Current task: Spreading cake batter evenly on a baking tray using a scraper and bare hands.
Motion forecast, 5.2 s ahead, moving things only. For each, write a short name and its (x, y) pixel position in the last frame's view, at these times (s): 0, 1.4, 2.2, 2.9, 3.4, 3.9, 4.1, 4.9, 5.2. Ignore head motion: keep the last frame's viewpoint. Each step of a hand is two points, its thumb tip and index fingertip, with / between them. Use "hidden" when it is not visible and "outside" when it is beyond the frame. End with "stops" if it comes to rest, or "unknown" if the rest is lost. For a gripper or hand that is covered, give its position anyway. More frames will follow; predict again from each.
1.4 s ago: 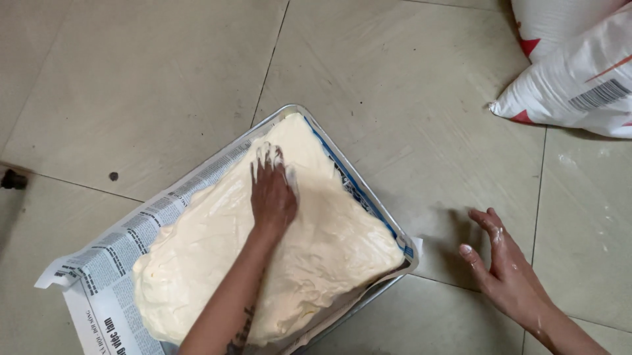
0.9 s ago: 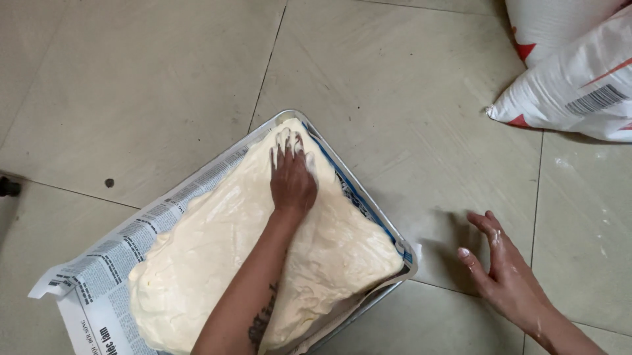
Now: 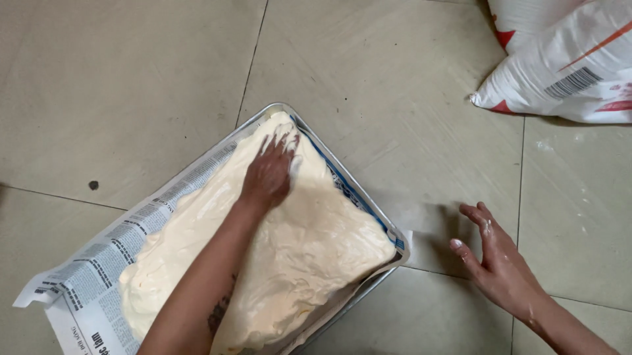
newspaper-lined metal baking tray with batter: (225, 258) (225, 258) (225, 258) (225, 258) (228, 263) (238, 252) (236, 240) stops
left hand: (292, 158)/(297, 137) (317, 182)/(326, 163) (360, 256)/(373, 234) (339, 238)/(357, 224) (332, 290)/(345, 278) (322, 251)/(341, 217) (345, 206)/(363, 195) (336, 225)/(352, 215) (311, 269)/(327, 250)
right hand: (454, 245)/(461, 210) (457, 247)/(464, 214) (455, 249)/(460, 214) (445, 256)/(449, 229) (413, 262)/(415, 256) (398, 193)/(408, 177) (397, 201)/(413, 188) (414, 203)/(414, 190) (419, 204)/(408, 196)

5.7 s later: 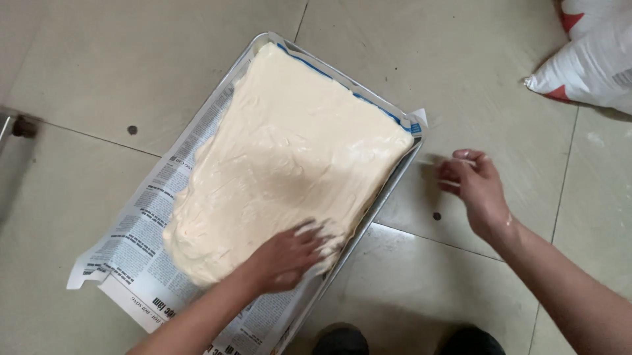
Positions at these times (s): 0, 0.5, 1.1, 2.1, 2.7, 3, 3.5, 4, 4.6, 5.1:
newspaper-lined metal baking tray with batter: (267, 195) (255, 204) (282, 185) (248, 176) (255, 166) (255, 166) (260, 167) (253, 177) (227, 201) (199, 217)
left hand: (319, 262)/(324, 253) (268, 246)/(271, 208) (269, 229)/(282, 205) (289, 128)/(284, 107) (340, 190)/(352, 174) (311, 175)/(324, 156) (336, 192)/(349, 176) (341, 211)/(350, 192) (227, 244)/(218, 207) (191, 240)/(173, 215)
right hand: (454, 161)/(455, 156) (364, 101)/(369, 79) (414, 117)/(429, 104) (399, 200)/(396, 205) (433, 165)/(434, 166) (426, 168)/(426, 172) (411, 175)/(412, 190) (391, 207)/(394, 216) (335, 170)/(343, 169) (301, 160)/(312, 156)

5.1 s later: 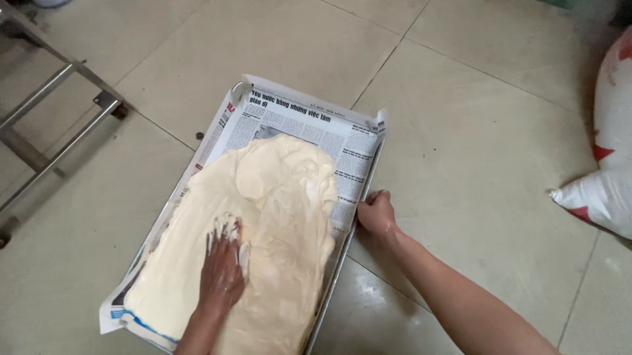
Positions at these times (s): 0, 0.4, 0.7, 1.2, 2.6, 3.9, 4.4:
newspaper-lined metal baking tray with batter: (257, 229) (255, 243) (249, 244) (266, 240) (255, 253) stops
left hand: (246, 247)/(237, 220) (229, 239)/(215, 216) (236, 241)/(228, 216) (222, 249)/(208, 231) (331, 294)/(331, 275) (261, 214)/(260, 194) (325, 223)/(330, 210)
right hand: (357, 204)/(368, 203) (361, 260)/(369, 260) (359, 280)/(364, 284) (430, 187)/(431, 181) (424, 231)/(423, 227) (431, 230)/(428, 229) (430, 225)/(429, 223)

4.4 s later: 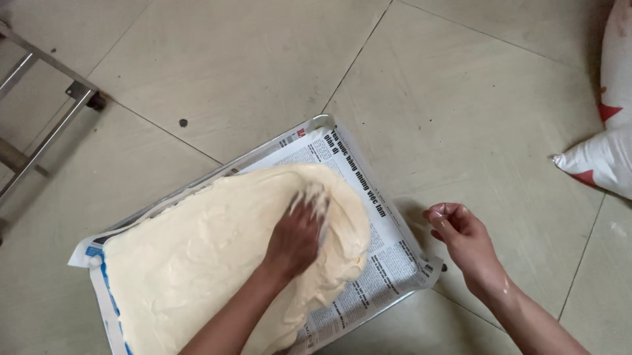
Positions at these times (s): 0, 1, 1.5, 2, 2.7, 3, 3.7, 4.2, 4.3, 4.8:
left hand: (322, 220)/(326, 204) (289, 187)/(281, 168) (316, 199)/(319, 169) (317, 181)/(325, 152) (325, 170)/(325, 154) (326, 164)/(327, 147) (325, 166)/(329, 147) (325, 160)/(329, 144) (320, 162)/(329, 139) (267, 210)/(259, 181)
right hand: (432, 215)/(430, 212) (440, 217)/(431, 217) (446, 218)/(435, 219) (445, 218)/(434, 221) (442, 221)/(430, 223) stops

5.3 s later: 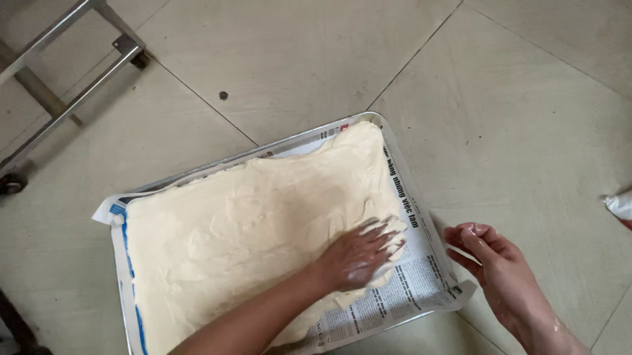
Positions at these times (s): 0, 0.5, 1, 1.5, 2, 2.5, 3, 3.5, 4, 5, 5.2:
left hand: (391, 262)/(398, 242) (385, 216)/(392, 196) (244, 229)/(239, 206) (289, 183)/(289, 163) (364, 165)/(357, 152) (356, 159)/(350, 148) (332, 171)/(328, 154) (360, 155)/(362, 140) (304, 180)/(300, 160) (246, 219)/(247, 193) (192, 220)/(190, 205)
right hand: (471, 230)/(455, 236) (472, 231)/(457, 235) (470, 232)/(454, 240) (464, 233)/(445, 244) (459, 230)/(439, 241) (458, 225)/(436, 237) (456, 225)/(432, 237) (452, 226)/(431, 235) (448, 223)/(428, 234) (439, 228)/(424, 241) (442, 236)/(425, 244)

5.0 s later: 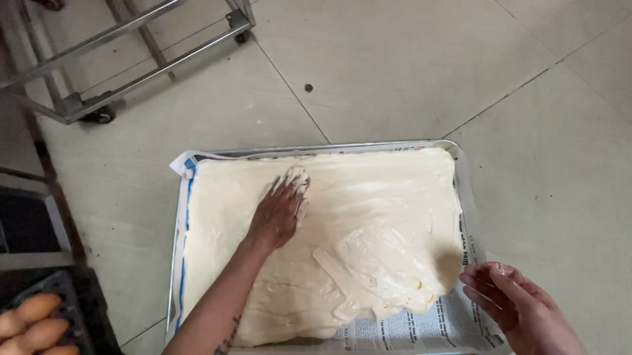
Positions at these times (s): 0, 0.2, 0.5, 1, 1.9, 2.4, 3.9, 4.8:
left hand: (301, 204)/(308, 180) (250, 192)/(251, 178) (304, 196)/(304, 174) (247, 192)/(243, 182) (244, 198)/(242, 185) (355, 182)/(353, 159) (446, 182)/(452, 167) (453, 205)/(457, 187)
right hand: (502, 266)/(480, 274) (504, 275)/(481, 278) (490, 273)/(466, 276) (498, 279)/(472, 284) (498, 284)/(472, 287) (514, 291)/(488, 294) (586, 311)/(552, 305) (598, 316)/(563, 311)

